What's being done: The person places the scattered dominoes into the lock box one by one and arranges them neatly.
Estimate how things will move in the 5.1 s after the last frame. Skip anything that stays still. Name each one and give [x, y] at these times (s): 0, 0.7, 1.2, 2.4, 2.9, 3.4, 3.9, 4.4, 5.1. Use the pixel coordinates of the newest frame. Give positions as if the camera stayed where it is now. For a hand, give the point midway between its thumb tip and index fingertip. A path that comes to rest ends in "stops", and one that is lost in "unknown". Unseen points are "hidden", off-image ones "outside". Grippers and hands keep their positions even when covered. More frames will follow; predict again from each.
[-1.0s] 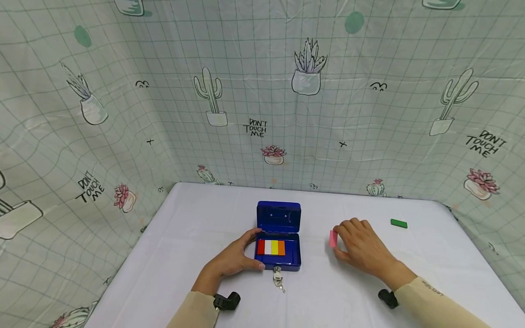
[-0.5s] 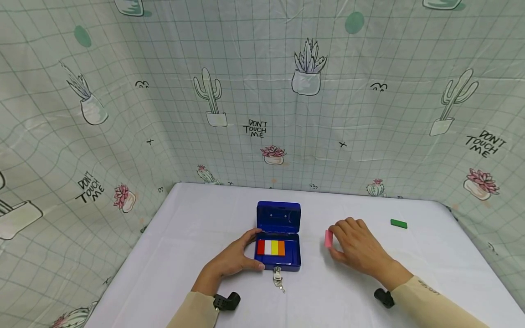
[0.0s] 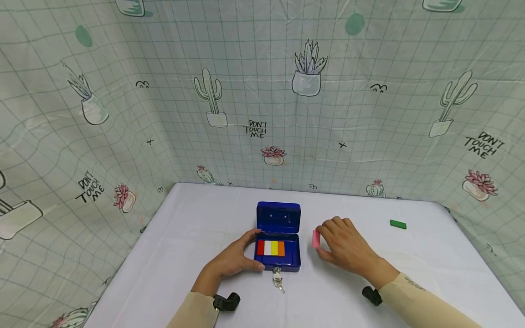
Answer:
pink domino: [316, 239] [291, 243] [288, 244] [287, 248] stops
right hand: [319, 238] [295, 242] [292, 243] [291, 247] [290, 248] [288, 247] [287, 247] [295, 241] [315, 231]

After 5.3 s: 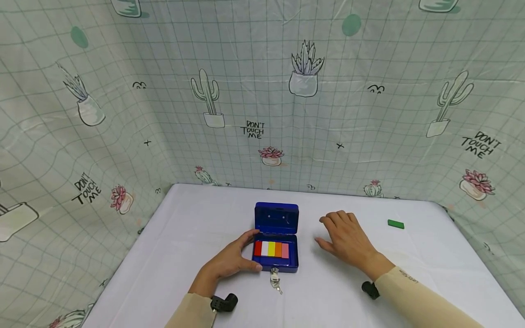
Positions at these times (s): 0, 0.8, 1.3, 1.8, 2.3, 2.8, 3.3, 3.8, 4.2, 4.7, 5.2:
right hand: [320, 229] [350, 220] [381, 219] [385, 221] [385, 224] [386, 230] [400, 230] stops

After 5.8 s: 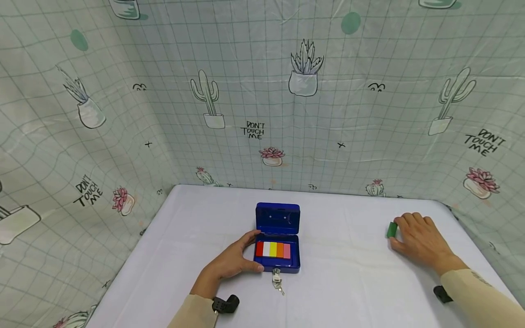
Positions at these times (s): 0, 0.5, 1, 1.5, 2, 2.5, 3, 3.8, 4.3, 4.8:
green domino: [392, 230] [379, 230] [367, 229] [355, 230] [339, 234] [317, 238] [295, 244] [293, 246] [291, 250] [292, 251]
right hand: [394, 229] [381, 228] [369, 227] [358, 230] [343, 233] [320, 237] [299, 243] stops

